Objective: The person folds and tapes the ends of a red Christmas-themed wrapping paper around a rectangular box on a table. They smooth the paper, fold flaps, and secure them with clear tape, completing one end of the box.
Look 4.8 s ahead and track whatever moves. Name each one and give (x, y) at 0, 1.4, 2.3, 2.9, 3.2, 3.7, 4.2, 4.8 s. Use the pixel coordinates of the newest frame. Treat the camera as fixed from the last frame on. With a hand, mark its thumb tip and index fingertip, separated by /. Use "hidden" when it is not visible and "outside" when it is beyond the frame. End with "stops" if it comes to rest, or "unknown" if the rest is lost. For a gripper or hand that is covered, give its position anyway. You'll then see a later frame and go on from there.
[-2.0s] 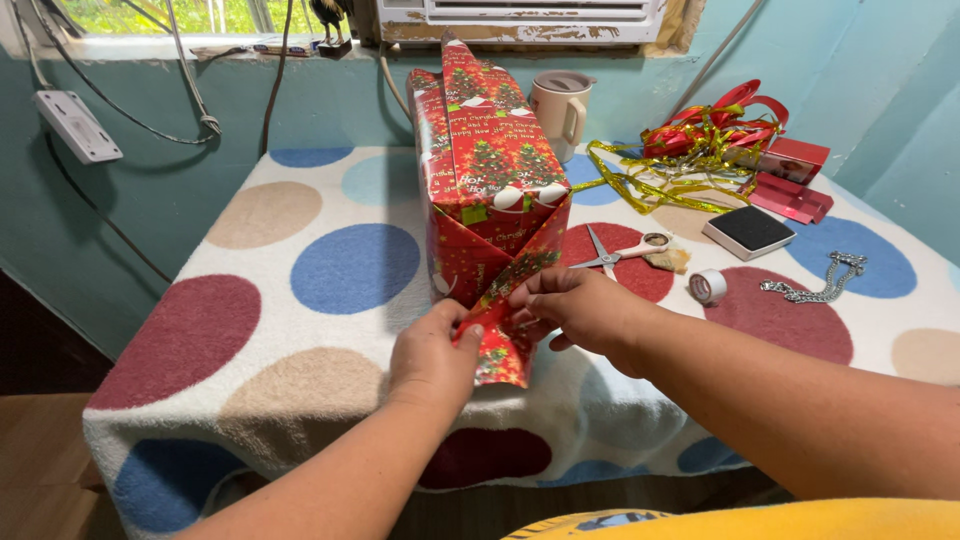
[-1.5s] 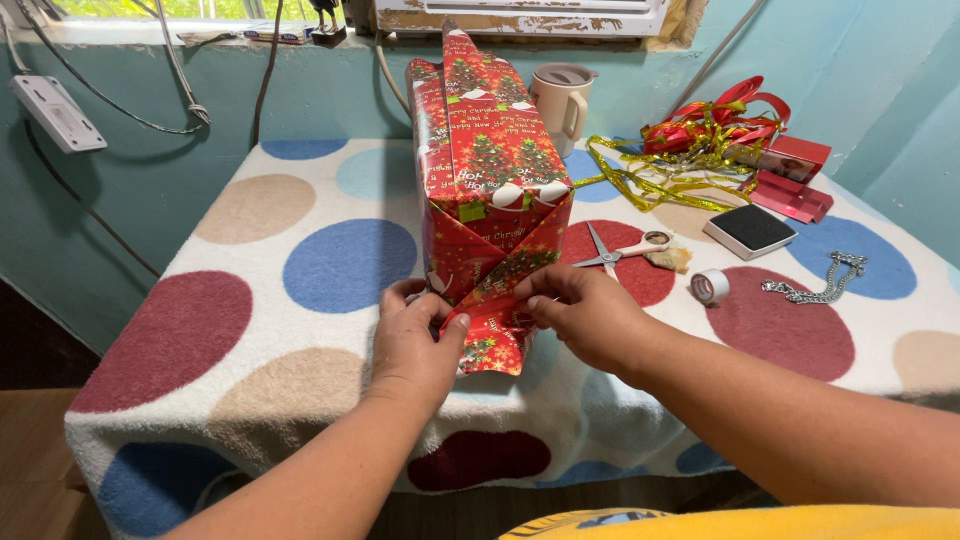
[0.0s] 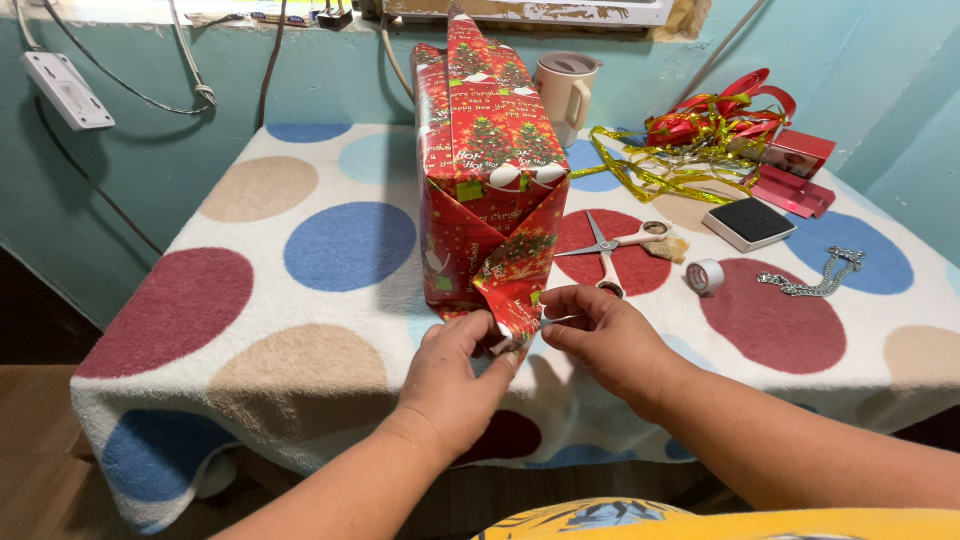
left hand: (519, 354)/(513, 328) (549, 380)/(542, 364) (551, 383)/(536, 371) (548, 362)/(534, 366) (548, 357)/(537, 359) (549, 375)/(536, 358) (547, 382)/(538, 348) (540, 375)/(545, 352)
right hand: (548, 334)/(542, 310) (593, 340)/(571, 325) (582, 351)/(581, 330) (588, 335)/(604, 325) (590, 344)/(611, 335) (566, 363)/(589, 339) (576, 352)/(579, 305) (544, 339)/(558, 334)

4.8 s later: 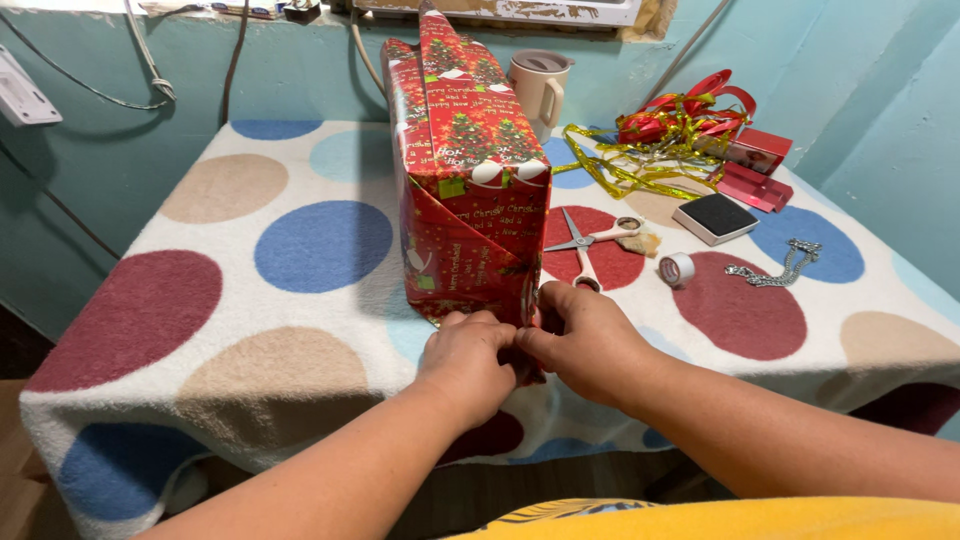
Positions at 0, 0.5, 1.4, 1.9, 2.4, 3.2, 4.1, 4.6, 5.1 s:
box wrapped in red Christmas paper: (468, 175) (463, 172) (467, 170) (462, 171) (465, 172) (462, 172) (470, 165) (472, 156) (470, 148)
left hand: (518, 372)/(522, 349) (529, 374)/(509, 315) (464, 306)/(474, 309) (448, 297)/(456, 304) (436, 300)/(423, 313) (432, 306)/(393, 293) (424, 296)/(387, 274) (445, 290)/(439, 275) (443, 268)/(435, 265)
right hand: (521, 336)/(535, 331) (477, 308)/(489, 308) (481, 278)/(468, 284) (495, 328)/(468, 296) (492, 346)/(459, 301) (480, 350)/(455, 311) (482, 306)/(481, 301) (489, 278)/(489, 267) (493, 259)/(507, 247)

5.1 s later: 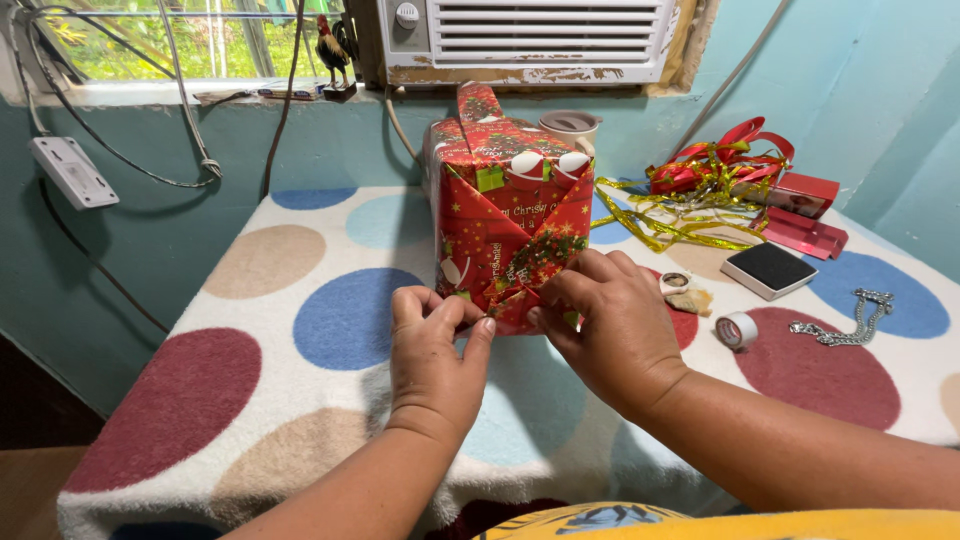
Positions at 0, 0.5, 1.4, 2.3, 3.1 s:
box wrapped in red Christmas paper: (510, 207) (508, 207) (500, 213) (502, 216) (495, 237)
left hand: (485, 326)/(477, 324) (488, 328)/(471, 323) (496, 333)/(447, 275) (506, 346)/(436, 235) (521, 361)/(421, 267)
right hand: (538, 318)/(552, 305) (527, 303)/(581, 246) (519, 320)/(555, 271) (526, 338)/(531, 292) (536, 355)/(535, 306)

